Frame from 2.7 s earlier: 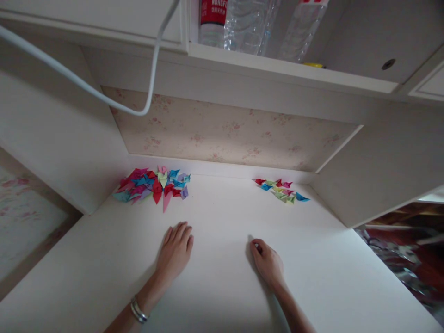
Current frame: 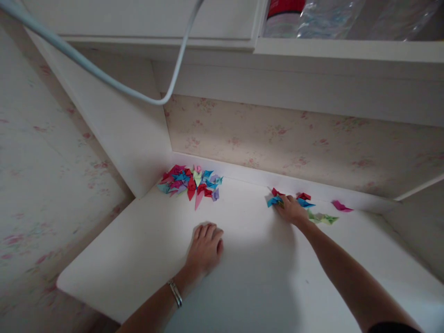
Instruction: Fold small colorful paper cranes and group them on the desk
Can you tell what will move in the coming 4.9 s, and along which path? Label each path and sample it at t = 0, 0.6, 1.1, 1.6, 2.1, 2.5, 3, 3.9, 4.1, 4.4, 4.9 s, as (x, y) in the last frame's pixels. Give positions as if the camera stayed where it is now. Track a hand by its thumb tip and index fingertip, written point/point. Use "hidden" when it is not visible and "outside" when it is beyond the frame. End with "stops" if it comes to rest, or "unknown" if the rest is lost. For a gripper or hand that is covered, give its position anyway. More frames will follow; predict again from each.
bunch of blue and yellow paper cranes: (275, 201) (245, 199) (228, 205) (221, 193) (211, 181) hidden hidden hidden hidden hidden hidden
bunch of green, blue and red paper cranes: (312, 209) (312, 209) (312, 209) (312, 209) (312, 209) (312, 209) (312, 209) (295, 199) (296, 199) (280, 190) (222, 174)
right hand: (276, 203)/(279, 197) (245, 201)/(247, 194) (231, 205)/(230, 204) (221, 188)/(220, 192) (217, 177)/(218, 174) (261, 213)/(259, 209) (308, 216)/(326, 209) (296, 200)/(295, 198) (297, 200)/(295, 198) (281, 192)/(278, 193) (226, 167)/(223, 168)

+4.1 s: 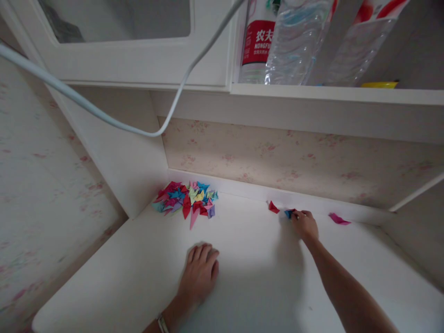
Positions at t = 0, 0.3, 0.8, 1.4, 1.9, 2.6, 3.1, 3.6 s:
red paper crane: (273, 208) (273, 208) (273, 208) (273, 208) (273, 208) (273, 206) (247, 199) (190, 180)
bunch of green, blue and red paper cranes: (291, 214) (275, 206) (216, 191) hidden hidden hidden hidden hidden
left hand: (216, 262)/(220, 255) (215, 262)/(220, 255) (214, 262)/(219, 255) (216, 261)/(220, 254) (245, 261)/(249, 260) (277, 219)/(277, 218) (251, 212)/(251, 210) (203, 191)/(201, 187)
right hand: (294, 215)/(291, 213) (275, 207)/(274, 208) (220, 184)/(218, 184) (285, 245)/(282, 249) (299, 255)/(299, 266) (300, 255)/(300, 266) (299, 256)/(300, 267) (300, 259)/(300, 268)

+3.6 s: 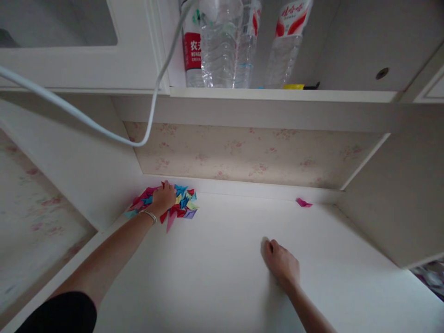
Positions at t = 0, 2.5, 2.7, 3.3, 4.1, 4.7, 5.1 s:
magenta paper crane: (303, 203) hidden hidden (267, 209) hidden hidden hidden

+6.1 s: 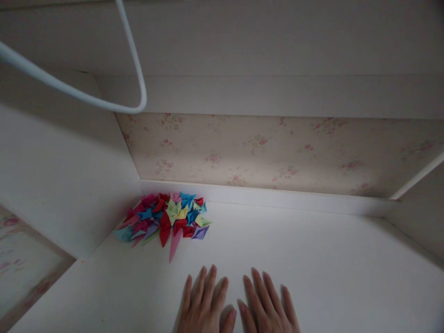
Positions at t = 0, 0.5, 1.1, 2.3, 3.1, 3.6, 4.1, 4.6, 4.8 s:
left hand: (231, 306)/(228, 280) (230, 306)/(228, 281) (231, 311)/(229, 283) (231, 312)/(230, 284) (233, 313)/(230, 283) (233, 317)/(229, 285) stops

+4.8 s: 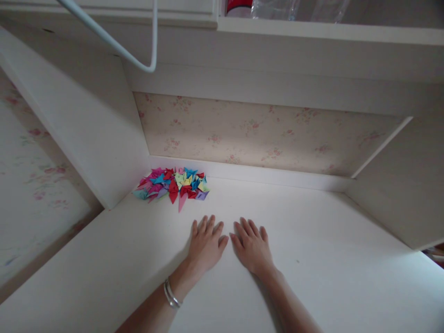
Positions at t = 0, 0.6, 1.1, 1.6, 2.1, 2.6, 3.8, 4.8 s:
lavender paper crane: (202, 195) (202, 195) (202, 195) (202, 195) (202, 195) (202, 195) (202, 195) (209, 209)

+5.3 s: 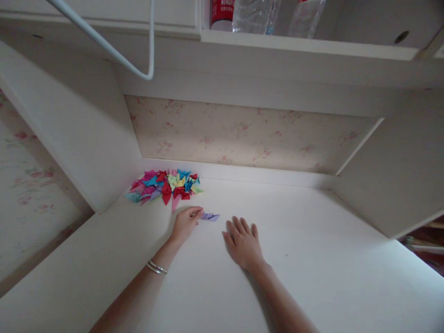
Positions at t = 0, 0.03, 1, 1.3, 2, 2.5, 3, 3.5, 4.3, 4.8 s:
lavender paper crane: (210, 217) (210, 218) (210, 216) (210, 217) (210, 215) (211, 216) (212, 217) (217, 219) (220, 227) (219, 227)
left hand: (202, 211)/(203, 209) (202, 211)/(203, 210) (202, 209)/(203, 209) (202, 209)/(203, 210) (202, 209)/(202, 211) (203, 210)/(204, 211) (204, 211)/(205, 213) (207, 213)/(207, 213) (211, 218)/(211, 219) (211, 219)/(212, 220)

